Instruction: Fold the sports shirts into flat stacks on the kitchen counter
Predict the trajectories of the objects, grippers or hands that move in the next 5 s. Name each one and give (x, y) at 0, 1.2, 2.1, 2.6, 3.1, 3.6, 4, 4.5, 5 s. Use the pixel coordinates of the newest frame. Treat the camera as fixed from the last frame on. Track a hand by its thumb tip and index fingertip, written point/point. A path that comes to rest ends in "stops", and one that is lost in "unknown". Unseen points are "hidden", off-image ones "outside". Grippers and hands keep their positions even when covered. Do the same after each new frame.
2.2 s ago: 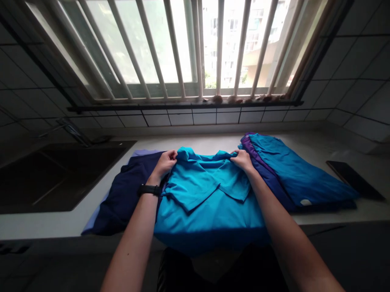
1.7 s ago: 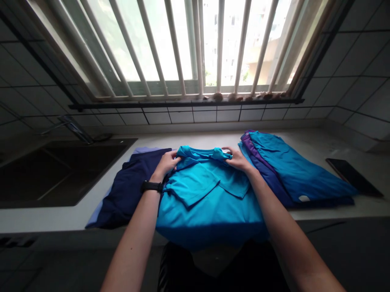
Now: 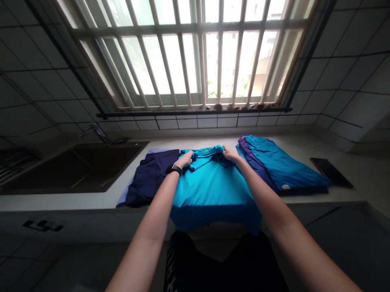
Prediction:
turquoise shirt with large white print: (213, 187) (215, 181) (215, 193) (216, 190) (205, 192) (207, 184) (212, 179) (212, 177) (212, 174)
left hand: (193, 161)/(193, 157) (181, 151)/(180, 154) (182, 232)/(194, 230) (180, 200)/(172, 204) (188, 203)/(184, 208) (185, 201)/(187, 188) (183, 197)/(189, 192) (197, 200)/(198, 200) (191, 202)/(192, 195)

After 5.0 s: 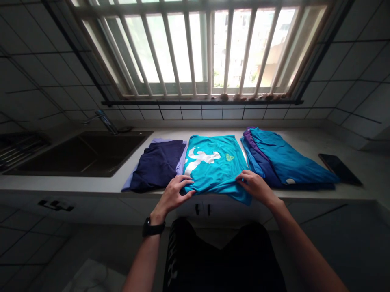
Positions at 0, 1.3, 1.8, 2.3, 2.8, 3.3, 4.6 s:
turquoise shirt with large white print: (215, 165) (215, 167) (217, 164) (218, 163) (218, 164) (217, 165) (219, 177)
left hand: (193, 191)/(194, 185) (192, 190)/(188, 189) (186, 184)/(186, 188) (193, 188)/(193, 185) (192, 185)/(188, 187) (192, 185)/(188, 187) (187, 194)/(187, 191)
right hand: (237, 182)/(234, 183) (240, 177)/(232, 171) (227, 164)/(228, 155) (214, 180)/(212, 169) (228, 162)/(230, 159) (225, 155)/(230, 148) (260, 190)/(249, 182)

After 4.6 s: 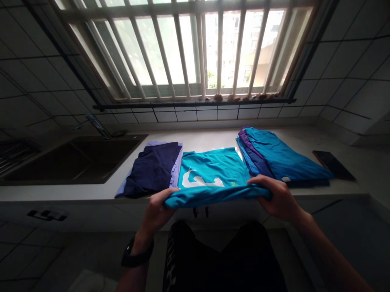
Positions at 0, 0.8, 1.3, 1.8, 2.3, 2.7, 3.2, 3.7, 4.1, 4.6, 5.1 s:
turquoise shirt with large white print: (214, 178) (212, 169) (211, 167) (215, 175) (153, 165) (157, 174) (152, 173) (147, 173) stops
left hand: (182, 198)/(182, 194) (203, 165)/(202, 158) (193, 158)/(188, 152) (193, 167)/(192, 158) (132, 173)/(125, 171) (137, 179)/(124, 178) (133, 174)/(130, 175) (148, 169)/(149, 159) (158, 169)/(155, 162) (168, 162)/(162, 160) (175, 163)/(171, 159)
right hand: (256, 190)/(244, 182) (215, 165)/(213, 158) (225, 156)/(233, 151) (229, 164)/(232, 163) (175, 135)/(173, 131) (151, 169)/(156, 158) (178, 145)/(177, 144) (151, 164)/(151, 156) (159, 175)/(155, 170) (259, 153)/(264, 149) (273, 139)/(269, 145)

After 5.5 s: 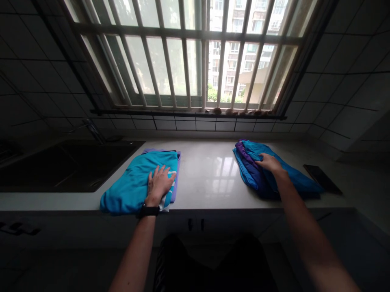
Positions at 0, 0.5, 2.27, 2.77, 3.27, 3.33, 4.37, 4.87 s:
blue shirt with small chest badges: (279, 166) (274, 165) (219, 162) (212, 168) (216, 171) (216, 170) (209, 176) (205, 155)
left hand: (173, 173)/(168, 169) (172, 173)/(169, 168) (201, 163)/(201, 170) (200, 159)/(197, 156) (203, 163)/(187, 146) (205, 166)/(192, 148) (194, 155)/(195, 162) (189, 146)/(194, 144)
right hand: (256, 158)/(258, 156) (268, 139)/(264, 140) unknown

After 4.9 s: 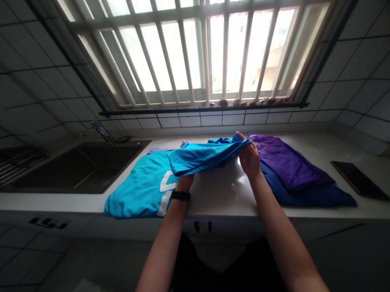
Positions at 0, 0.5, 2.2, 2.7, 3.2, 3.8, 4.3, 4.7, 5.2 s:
blue shirt with small chest badges: (207, 156) (211, 169) (207, 186) (215, 187) (212, 186) (213, 185) (214, 193) stops
left hand: (191, 145)/(197, 142) (191, 163)/(191, 164) (162, 157)/(152, 146) (199, 161)/(197, 155) (202, 163)/(202, 165) (206, 165)/(202, 158) (205, 178)/(203, 176) (196, 188)/(198, 180) (197, 188)/(197, 181)
right hand: (245, 141)/(240, 145) (229, 170)/(247, 182) unknown

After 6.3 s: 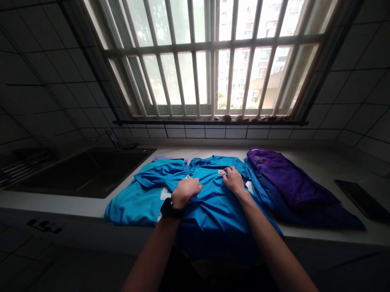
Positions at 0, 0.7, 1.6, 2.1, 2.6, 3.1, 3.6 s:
left hand: (203, 185)/(197, 189) (201, 170)/(200, 165) (205, 172)/(206, 168) (205, 170)/(205, 167) (207, 171)/(208, 168) (210, 172)/(208, 166) (191, 212)/(186, 218)
right hand: (225, 174)/(224, 172) (231, 176)/(227, 173) (227, 177)/(226, 174) (230, 172)/(232, 175) (217, 170)/(220, 165) (213, 171)/(216, 165) (216, 168)/(219, 163)

